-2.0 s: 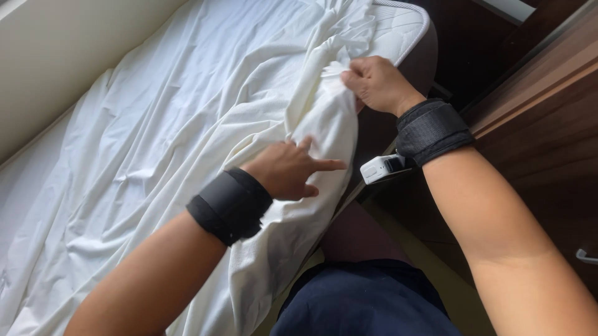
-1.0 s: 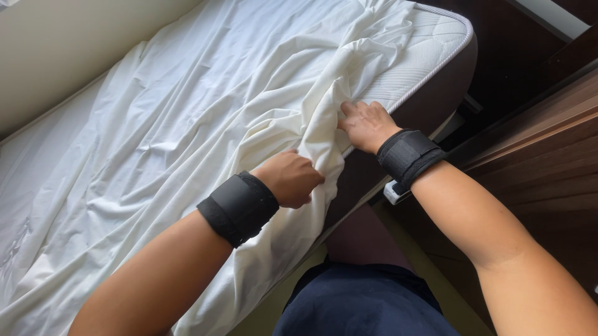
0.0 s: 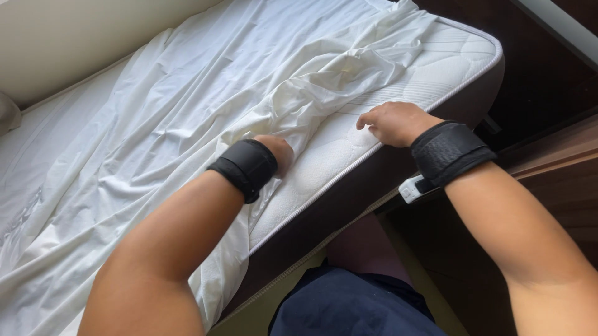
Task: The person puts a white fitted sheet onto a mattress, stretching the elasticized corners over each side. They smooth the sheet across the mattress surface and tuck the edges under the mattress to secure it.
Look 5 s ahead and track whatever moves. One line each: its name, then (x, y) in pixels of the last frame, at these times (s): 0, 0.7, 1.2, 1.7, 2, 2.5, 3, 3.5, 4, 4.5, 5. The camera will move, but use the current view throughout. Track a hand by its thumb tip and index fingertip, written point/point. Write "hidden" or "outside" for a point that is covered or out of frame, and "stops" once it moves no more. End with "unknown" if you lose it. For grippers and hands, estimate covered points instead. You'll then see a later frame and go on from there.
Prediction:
white fitted sheet: (192, 140) (191, 140) (190, 145) (212, 140) (233, 134) (251, 122) (273, 127) (292, 114) (307, 81) (311, 70) (297, 67)
left hand: (285, 175)/(286, 167) (271, 184)/(299, 169) (294, 163)/(292, 167) (309, 179)/(325, 178) (287, 194)/(297, 184) (266, 164)/(275, 152) (329, 72)/(338, 68) (356, 43)/(359, 46) (429, 38)/(419, 38) (456, 25)/(472, 15) (499, 2)/(494, 0)
right hand: (372, 131)/(362, 129) (372, 124)/(366, 123) (346, 130)/(332, 111) (455, 101)/(463, 63) (459, 124)/(483, 89) (463, 135)/(483, 105) (457, 148)/(482, 135) (417, 165)/(435, 149) (418, 168)/(436, 150) (429, 164)/(450, 144) (419, 175)/(435, 158)

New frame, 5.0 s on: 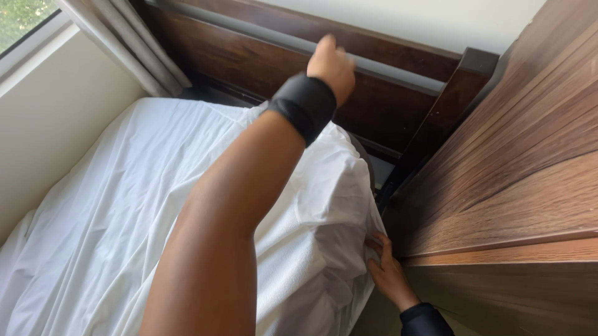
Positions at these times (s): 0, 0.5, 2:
white fitted sheet: (182, 215) (189, 206) (162, 273)
left hand: (342, 83)/(337, 80) (346, 120)/(335, 126) outside
right hand: (371, 260)/(375, 231) (368, 266)/(372, 233) (366, 250)/(367, 246)

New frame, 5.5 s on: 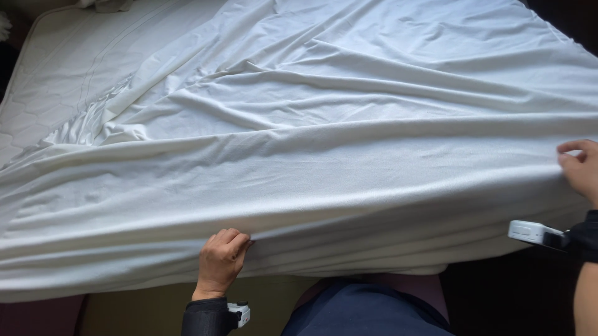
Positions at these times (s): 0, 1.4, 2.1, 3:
white fitted sheet: (313, 145) (309, 183) (298, 173) (287, 153)
left hand: (252, 241)/(246, 242) (266, 233)/(271, 226) (269, 233)/(275, 235) (283, 252)/(293, 251)
right hand: (562, 159)/(561, 153) (489, 228)/(494, 229) (455, 197)/(445, 203) (458, 224)/(448, 225)

